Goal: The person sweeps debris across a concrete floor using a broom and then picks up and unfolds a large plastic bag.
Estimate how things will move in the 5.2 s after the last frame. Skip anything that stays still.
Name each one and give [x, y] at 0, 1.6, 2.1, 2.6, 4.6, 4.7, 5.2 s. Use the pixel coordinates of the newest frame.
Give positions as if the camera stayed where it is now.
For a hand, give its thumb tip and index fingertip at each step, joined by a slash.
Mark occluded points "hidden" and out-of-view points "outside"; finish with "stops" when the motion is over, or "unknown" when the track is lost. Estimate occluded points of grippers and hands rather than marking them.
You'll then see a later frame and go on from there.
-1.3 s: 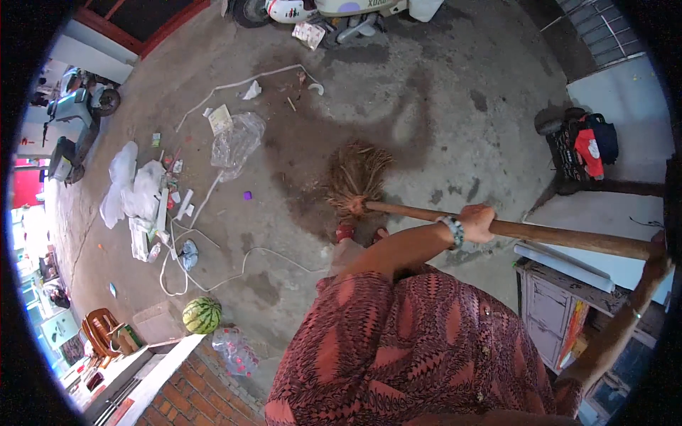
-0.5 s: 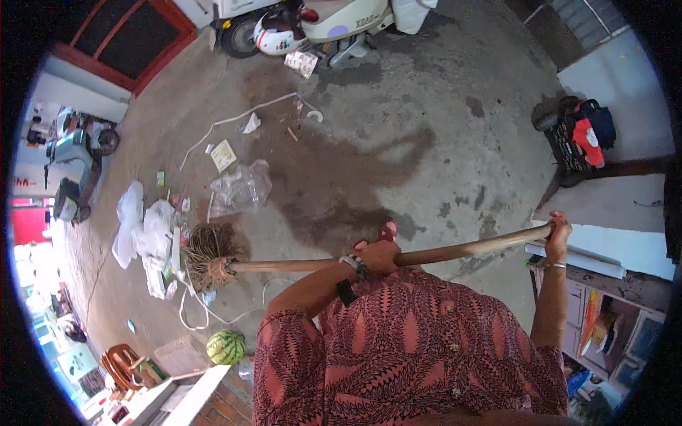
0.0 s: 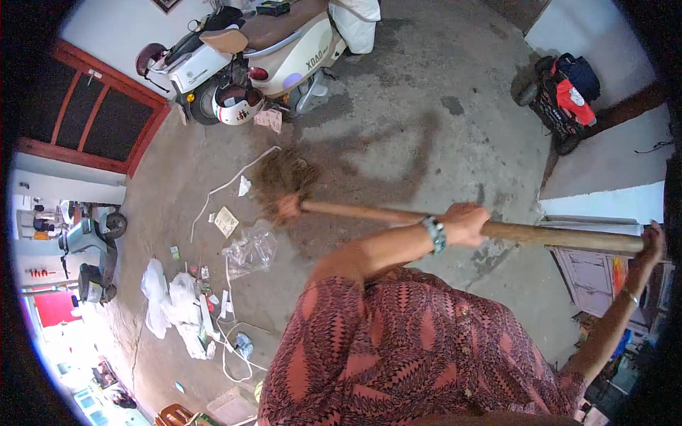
straw broom with wooden handle: [384, 215] [365, 115] [419, 51] [324, 112] [170, 148] [160, 170] [143, 221]
large white plastic bag: [170, 298] [170, 298] [170, 298] [170, 298] [170, 298] [170, 298] [104, 256]
bent white strip: [224, 186] [224, 186] [224, 186] [224, 186] [224, 186] [119, 178] [160, 215]
left hand: [480, 237]/[477, 228] [451, 126]/[449, 119] [446, 79]/[443, 76] [388, 91]/[380, 89] [215, 139]/[217, 134] [202, 159]/[204, 153] [168, 203]/[169, 201]

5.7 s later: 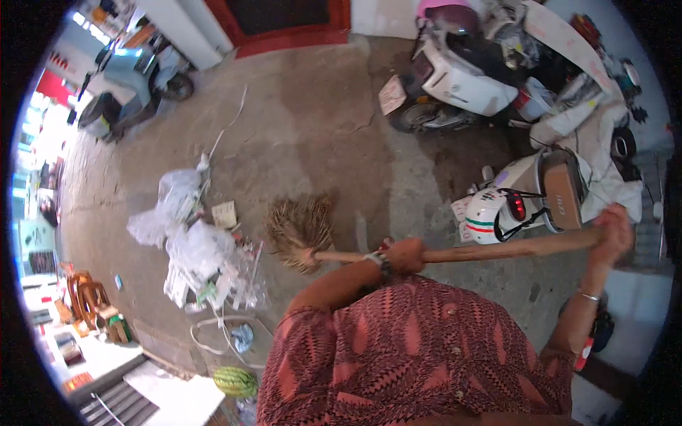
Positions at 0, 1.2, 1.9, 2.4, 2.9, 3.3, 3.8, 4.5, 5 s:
straw broom with wooden handle: [357, 257] [295, 112] [329, 12] outside [310, 22] [213, 52] [227, 31] outside [217, 11]
bent white strip: [230, 125] [230, 125] [230, 125] [230, 125] [230, 125] [177, 89] [190, 88] stops
left hand: [420, 266]/[420, 259] [343, 146]/[346, 143] [378, 57]/[379, 52] [419, 42]/[420, 40] [352, 22]/[351, 22] [248, 62]/[248, 63] [266, 49]/[264, 50] outside [248, 0]/outside
right hand: [614, 222]/[610, 210] [525, 76]/[519, 74] unknown

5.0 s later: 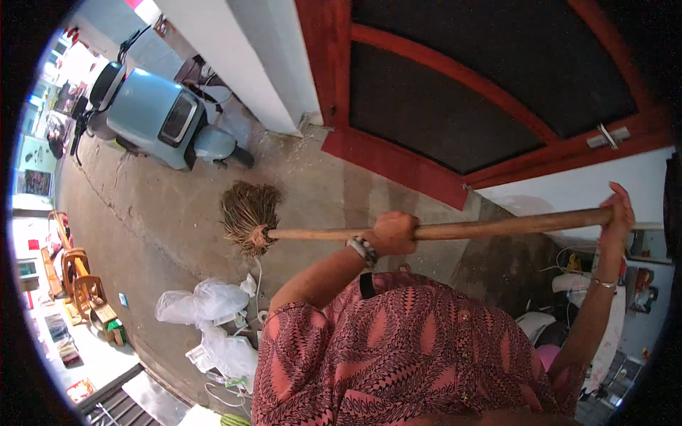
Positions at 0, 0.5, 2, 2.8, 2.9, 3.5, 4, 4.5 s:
straw broom with wooden handle: [346, 234] [322, 192] [220, 243] [192, 296] [189, 312] [208, 347] [127, 322] [134, 309]
large white plastic bag: [207, 322] [207, 322] [207, 322] [207, 322] [207, 322] [207, 322] [146, 381] [167, 316]
bent white strip: [259, 279] [259, 279] [259, 279] [259, 279] [259, 279] [259, 279] [160, 294] [134, 269]
left hand: [413, 239]/[413, 229] [396, 188]/[390, 177] [264, 241]/[264, 236] [220, 262]/[216, 260] [217, 270]/[211, 270] [251, 320]/[253, 322] [150, 288]/[146, 292] [126, 264]/[126, 268]
right hand: [619, 195]/[613, 184] [641, 102]/[629, 94] [367, 180]/[364, 186] [266, 76]/[264, 85] [214, 67]/[205, 82] [111, 320]/[111, 328] [46, 308]/[47, 300] unknown

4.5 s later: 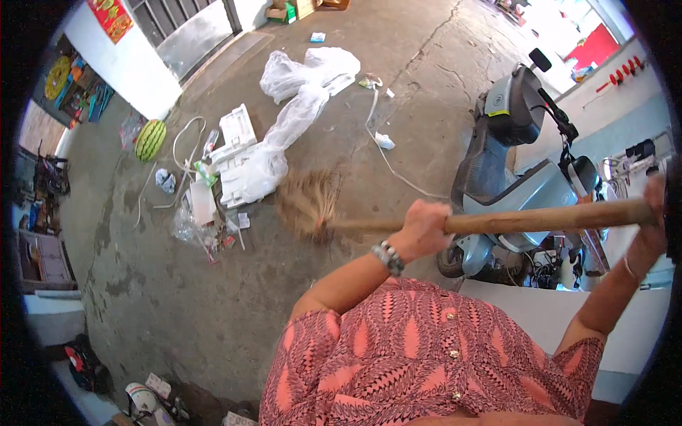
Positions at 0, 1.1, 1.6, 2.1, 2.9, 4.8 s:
straw broom with wooden handle: [389, 227] [463, 197] [299, 242] [191, 258] [270, 125] [190, 160]
large white plastic bag: [298, 106] [298, 106] [298, 106] [298, 106] [227, 69] [356, 43]
clear plastic bag: [190, 226] [190, 226] [190, 226] [190, 226] [190, 226] [138, 169]
white foam packaging piece: [235, 130] [235, 130] [235, 130] [235, 130] [180, 84] [272, 47]
left hand: [445, 229]/[440, 224] [495, 224]/[494, 217] [302, 249]/[295, 246] [224, 268]/[220, 270] [308, 143]/[302, 135] [253, 152]/[249, 146]
right hand: [659, 182]/[656, 175] [658, 260]/[653, 259] [463, 108]/[445, 98] [175, 156]/[170, 148] [345, 61]/[357, 52] outside

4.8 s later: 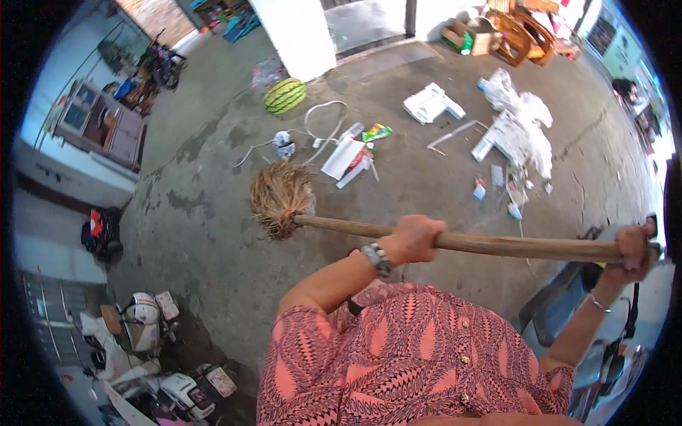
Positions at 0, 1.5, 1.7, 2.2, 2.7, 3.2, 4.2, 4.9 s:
straw broom with wooden handle: [378, 231] [362, 145] [376, 156] [406, 126] [346, 130] [248, 108] [379, 68] [286, 97]
clear plastic bag: [307, 197] [384, 112] [384, 112] [384, 112] [384, 112] [384, 112] [386, 32] hidden
looped white cord: [322, 125] [322, 125] [322, 125] [322, 125] [322, 125] [268, 75] [342, 46] [440, 101]
left hand: [433, 245]/[433, 238] [418, 174]/[415, 167] [394, 193]/[391, 186] [456, 183]/[458, 181] [401, 137]/[401, 131] [262, 133]/[259, 128] [411, 82]/[409, 80] [305, 138]/[302, 138]

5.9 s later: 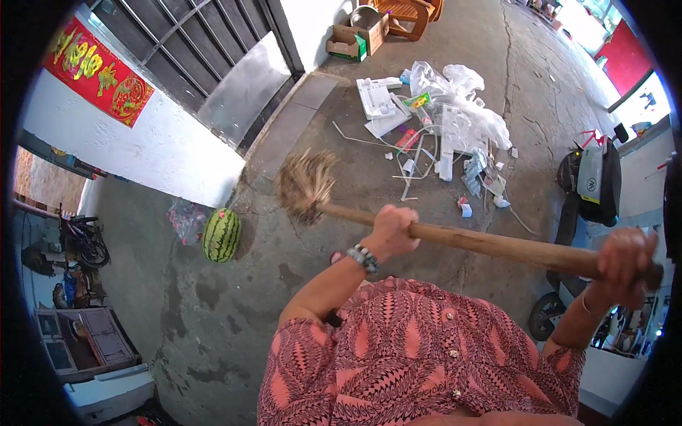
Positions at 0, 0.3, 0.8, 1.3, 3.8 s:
straw broom with wooden handle: [368, 218] [312, 208] [285, 109] [301, 45] [317, 42]
left hand: [414, 233]/[411, 227] [327, 224]/[323, 222] [352, 131]/[351, 129] [363, 77]/[363, 71] [370, 68]/[368, 63]
right hand: [635, 292]/[633, 265] [412, 130]/[400, 118] outside outside outside

